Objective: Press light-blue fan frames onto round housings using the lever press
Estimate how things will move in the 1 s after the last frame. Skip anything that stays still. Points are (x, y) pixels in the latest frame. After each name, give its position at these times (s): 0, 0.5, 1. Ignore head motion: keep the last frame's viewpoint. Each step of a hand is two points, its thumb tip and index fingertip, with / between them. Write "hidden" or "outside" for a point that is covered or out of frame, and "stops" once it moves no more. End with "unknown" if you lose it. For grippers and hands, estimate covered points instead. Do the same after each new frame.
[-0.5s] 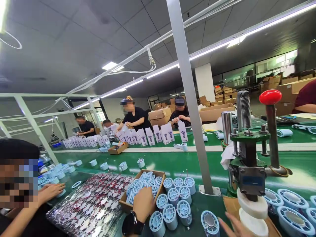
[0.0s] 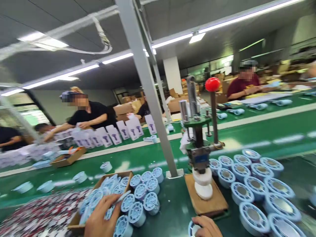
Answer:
light-blue round housing with metal plate: (194, 221) (219, 232) (219, 232)
light-blue fan frame ring: (121, 198) (190, 226) (191, 219)
left hand: (124, 203)/(126, 197) (184, 234)/(186, 211) (191, 233)/(184, 203)

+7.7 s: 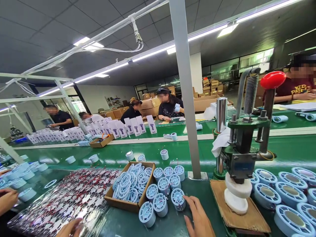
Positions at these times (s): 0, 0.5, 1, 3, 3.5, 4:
light-blue round housing: (178, 199) (178, 197) (206, 219) (213, 226) stops
metal plate with wires: hidden hidden (208, 236) (218, 233) (214, 230) (213, 228)
right hand: (191, 217)/(182, 198) (184, 212)/(175, 194) outside/(204, 221) outside/(209, 229) (217, 227)/(213, 230) (215, 231)/(211, 229)

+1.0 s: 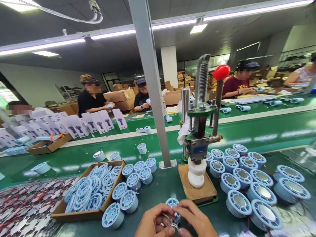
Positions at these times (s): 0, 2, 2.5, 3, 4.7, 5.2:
light-blue round housing: (172, 207) (177, 213) (177, 213) (177, 214) hidden hidden
metal plate with wires: (172, 224) (180, 218) (178, 215) (177, 214) hidden hidden
right hand: (181, 232)/(171, 210) (185, 221)/(173, 217) (180, 212)/(177, 216) (179, 216)/(176, 215) unknown

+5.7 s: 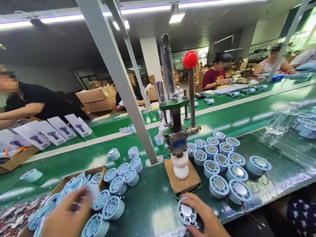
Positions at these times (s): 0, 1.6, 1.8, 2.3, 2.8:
light-blue round housing: (187, 212) (166, 187) (173, 169) (179, 169) (180, 170)
metal plate with wires: (186, 210) (165, 183) (173, 166) hidden hidden
light-blue fan frame ring: (89, 196) (165, 184) (173, 166) (179, 166) (179, 167)
left hand: (110, 200)/(112, 194) (170, 193)/(165, 176) (180, 172)/(175, 157) (185, 174)/(177, 156) (180, 185)/(173, 166)
right hand: (193, 227)/(180, 204) (202, 125)/(192, 106) (188, 46)/(179, 51) unknown

